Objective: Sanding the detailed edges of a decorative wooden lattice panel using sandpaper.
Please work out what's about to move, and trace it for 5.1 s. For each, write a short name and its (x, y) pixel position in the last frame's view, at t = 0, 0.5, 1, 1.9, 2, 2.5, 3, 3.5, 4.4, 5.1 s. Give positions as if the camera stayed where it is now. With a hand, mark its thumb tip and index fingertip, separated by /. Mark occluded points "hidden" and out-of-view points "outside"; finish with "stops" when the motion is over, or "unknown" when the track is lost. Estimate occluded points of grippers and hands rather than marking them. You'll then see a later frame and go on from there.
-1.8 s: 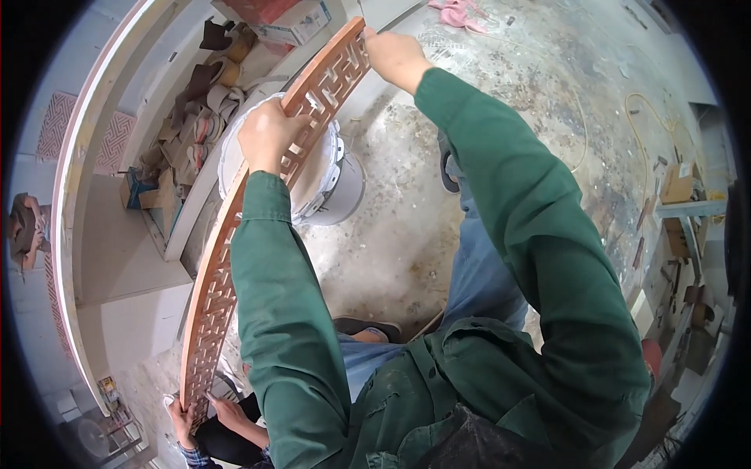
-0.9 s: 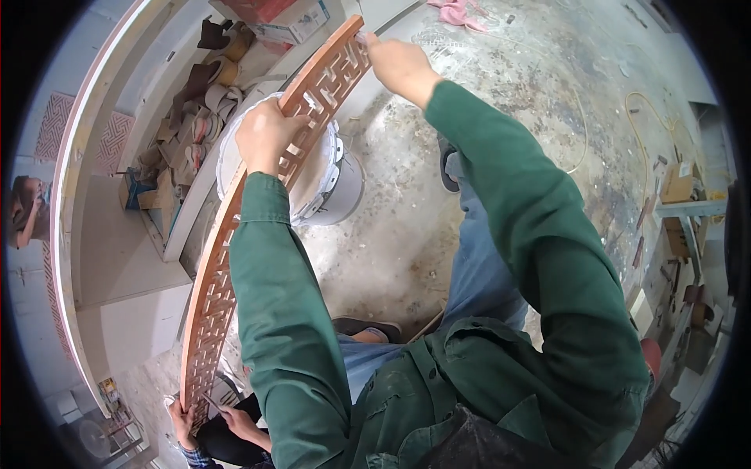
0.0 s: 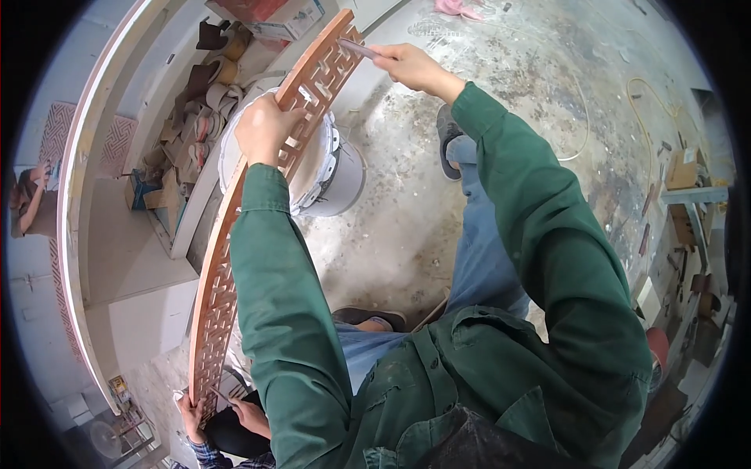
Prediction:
sandpaper-wrapped stick: (364, 50) (360, 52) (359, 58) (347, 57) (349, 53) (348, 59) (354, 56) (341, 46) (370, 78) (361, 66)
right hand: (378, 62)/(367, 52) (373, 62)/(368, 54) (361, 62)/(367, 64) (363, 62)/(361, 63) (359, 64)/(359, 66) (359, 66)/(358, 66) (358, 61)/(358, 62) (348, 54)/(354, 56) (383, 82)/(377, 77) (366, 76)/(367, 76)

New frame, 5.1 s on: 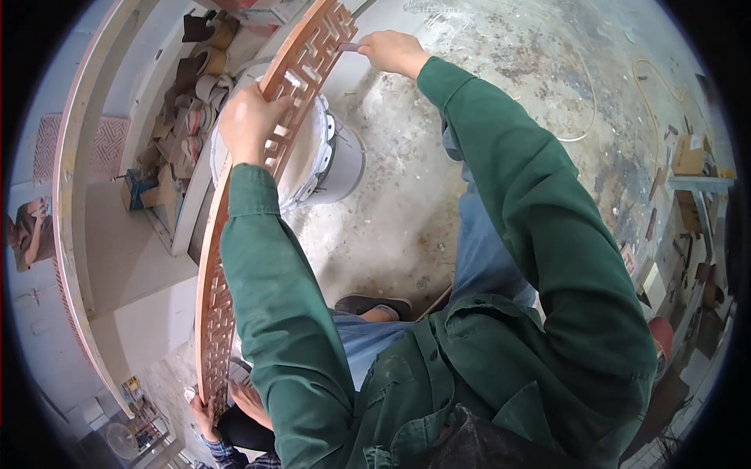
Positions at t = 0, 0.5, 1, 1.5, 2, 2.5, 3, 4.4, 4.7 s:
sandpaper-wrapped stick: (353, 48) (345, 56) (341, 63) (341, 65) (355, 47) (351, 44) (344, 66) (355, 44) (344, 66)

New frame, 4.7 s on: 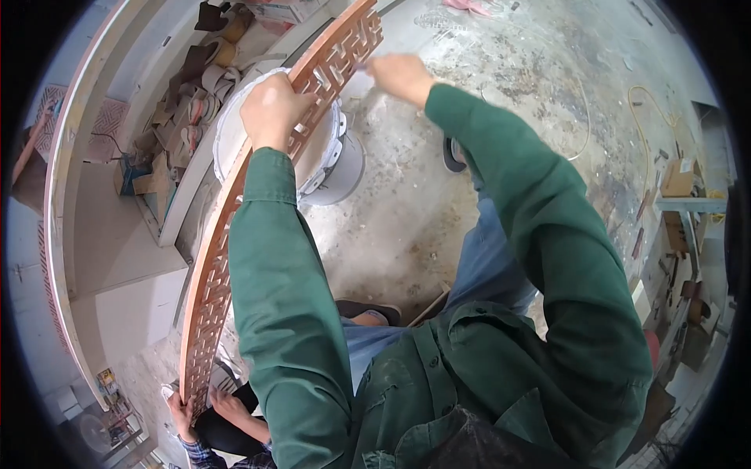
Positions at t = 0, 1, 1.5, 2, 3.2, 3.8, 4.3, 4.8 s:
long wooden lattice panel: (229, 204) (233, 206) (231, 203) (231, 204) (230, 204) (253, 200) (238, 213) (238, 223)
sandpaper-wrapped stick: (365, 68) (365, 72) (376, 60) (402, 100) (382, 74) (348, 127) (319, 133) (321, 136)
left hand: (313, 99)/(290, 95) (317, 97)/(294, 91) (315, 99)/(292, 94) (316, 100)/(293, 95) (319, 99)/(295, 96) (270, 147)/(249, 146) (248, 207)/(227, 213) (247, 208)/(230, 208)
right hand: (381, 72)/(369, 68) (380, 74)/(370, 72) (377, 73)/(374, 70) (413, 101)/(415, 94) (400, 69)/(369, 56) (379, 119)/(342, 103) (348, 126)/(304, 101) (349, 126)/(303, 106)

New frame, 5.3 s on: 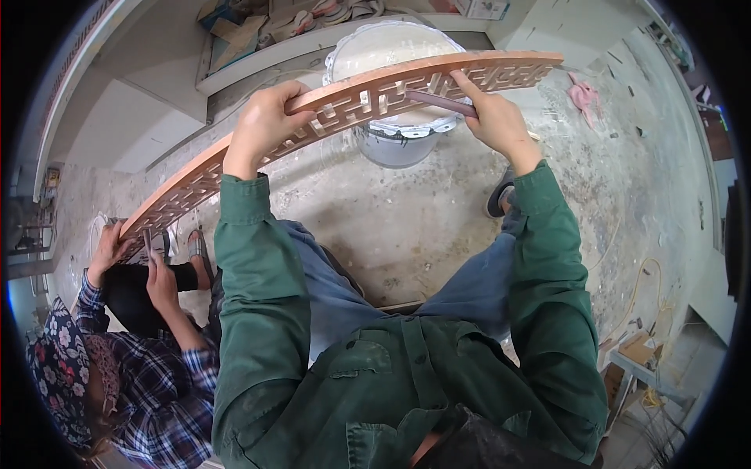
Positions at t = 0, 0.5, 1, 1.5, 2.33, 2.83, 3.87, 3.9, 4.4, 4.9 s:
long wooden lattice panel: (307, 117) (278, 134) (255, 152) (262, 147) (179, 196) (169, 197) (172, 192) (173, 192) (170, 188) (139, 190)
sandpaper-wrapped stick: (447, 104) (448, 105) (450, 105) (448, 103) (454, 100) (428, 149) (416, 181) (417, 181) (409, 180) (406, 166)
left hand: (311, 115)/(306, 98) (289, 126)/(283, 113) (290, 137)/(285, 118) (291, 134)/(286, 115) (316, 126)/(311, 112) (322, 125)/(315, 112) (322, 125)/(314, 112) (322, 125)/(313, 112) (320, 120)/(310, 101) (344, 87)/(335, 77)
right hand: (471, 117)/(456, 73) (472, 116)/(457, 73) (474, 118)/(456, 73) (473, 116)/(457, 72) (477, 116)/(459, 78) (452, 162)/(434, 137) (439, 191)/(420, 168) (438, 191)/(420, 168) (431, 190)/(417, 168) (430, 171)/(417, 149)

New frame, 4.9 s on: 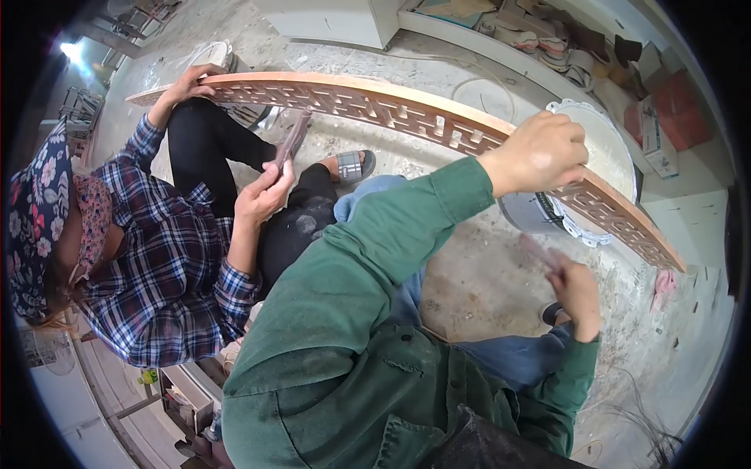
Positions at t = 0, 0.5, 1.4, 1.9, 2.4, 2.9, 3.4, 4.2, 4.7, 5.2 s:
long wooden lattice panel: (387, 108) (355, 150) outside outside outside outside outside hidden hidden hidden
sandpaper-wrapped stick: (543, 256) (570, 239) (527, 300) (534, 292) (519, 302) (523, 301) (529, 274) (535, 223) (528, 175) (532, 146)
left hand: (576, 178)/(578, 165) (577, 219)/(579, 207) (517, 290)/(520, 278) (512, 275)/(509, 264) (498, 288)/(498, 273) (500, 271)/(508, 257) (506, 242)/(512, 230) (520, 176)/(518, 172) (533, 155)/(522, 152) (542, 142)/(524, 136)
right hand: (557, 275)/(561, 250) (558, 243)/(560, 230) (518, 301)/(518, 286) (536, 309)/(535, 305) (523, 319)/(522, 315) (530, 330)/(528, 320) (541, 305)/(541, 294) (547, 259)/(540, 253) (538, 207)/(513, 210) (528, 176)/(516, 186)

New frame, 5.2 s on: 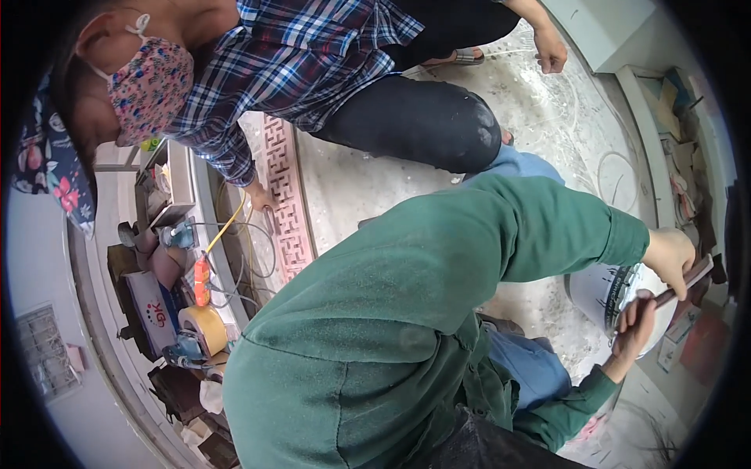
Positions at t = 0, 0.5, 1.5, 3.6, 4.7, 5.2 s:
sandpaper-wrapped stick: (669, 294) (654, 269) (662, 267) (655, 275) (662, 289) (659, 312)
left hand: (675, 302)/(671, 282) (634, 275)/(638, 262) (349, 238)/(337, 231) (308, 245)/(308, 254) (360, 203)/(360, 203) (402, 201)/(400, 201)
right hand: (651, 303)/(639, 295) (636, 272)/(631, 279) (643, 267)/(636, 268) (638, 269)/(632, 270) (642, 285)/(632, 286) (640, 304)/(631, 301)

